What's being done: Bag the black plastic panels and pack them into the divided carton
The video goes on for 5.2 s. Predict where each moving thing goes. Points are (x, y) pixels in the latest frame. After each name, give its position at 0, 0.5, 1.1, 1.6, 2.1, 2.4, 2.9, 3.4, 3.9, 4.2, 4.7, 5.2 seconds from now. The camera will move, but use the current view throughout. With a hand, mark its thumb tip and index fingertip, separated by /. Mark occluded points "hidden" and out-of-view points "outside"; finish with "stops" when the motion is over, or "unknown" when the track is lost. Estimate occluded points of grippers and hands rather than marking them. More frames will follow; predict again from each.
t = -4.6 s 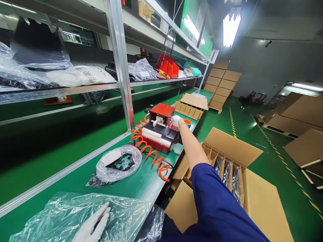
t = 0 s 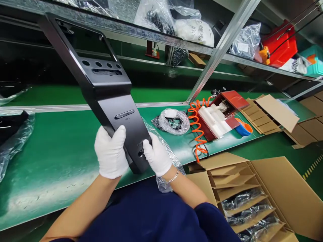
black plastic panel: (112, 104) (152, 97) (152, 92) (135, 106) (136, 109) (143, 117) (145, 119) (143, 121) (142, 122) (143, 124) (119, 112) (125, 118)
clear plastic bag: (163, 151) (163, 151) (163, 151) (163, 151) (163, 151) (163, 151) (163, 151) (163, 151) (163, 151) (163, 151) (155, 155) (159, 152)
left hand: (126, 125)/(119, 125) (160, 132)/(148, 113) (151, 130)/(144, 119) (130, 110)/(138, 114) (127, 114)/(142, 118) (134, 115)/(145, 121) (135, 120)/(147, 122) (134, 121)/(147, 125) (133, 120)/(146, 125) (135, 119)/(147, 126) (107, 100)/(123, 116) (125, 122)/(117, 118)
right hand: (142, 141)/(141, 130) (159, 131)/(165, 118) (157, 134)/(167, 118) (150, 148)/(149, 125) (138, 151)/(145, 135) (144, 148)/(143, 139) (146, 135)/(150, 140) (141, 142)/(146, 141) (140, 141)/(152, 143) (159, 126)/(157, 142) (169, 139)/(161, 148) (179, 137)/(170, 144)

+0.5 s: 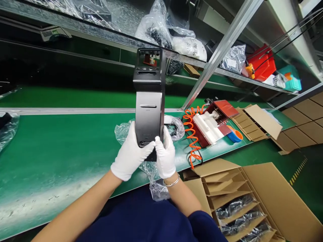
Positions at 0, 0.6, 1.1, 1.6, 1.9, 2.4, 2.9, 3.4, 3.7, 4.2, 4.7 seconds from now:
black plastic panel: (149, 104) (149, 99) (133, 112) (133, 115) (140, 123) (142, 124) (139, 127) (138, 127) (139, 130) (115, 117) (121, 123)
clear plastic bag: (146, 165) (146, 165) (146, 165) (146, 165) (146, 165) (146, 165) (146, 165) (146, 165) (146, 165) (150, 161) (153, 158)
left hand: (156, 138)/(145, 119) (147, 136)/(140, 124) (127, 115)/(135, 119) (124, 120)/(138, 123) (131, 120)/(141, 126) (131, 125)/(142, 128) (130, 127)/(143, 130) (129, 125)/(141, 130) (131, 125)/(143, 132) (104, 105)/(119, 121) (122, 127)/(113, 123)
right hand: (155, 137)/(162, 124) (153, 139)/(163, 124) (146, 154)/(145, 131) (133, 157)/(141, 141) (139, 154)/(139, 145) (142, 141)/(145, 146) (137, 148)/(141, 147) (136, 147)/(147, 149) (156, 132)/(152, 148) (165, 145)/(156, 154) (175, 143)/(165, 150)

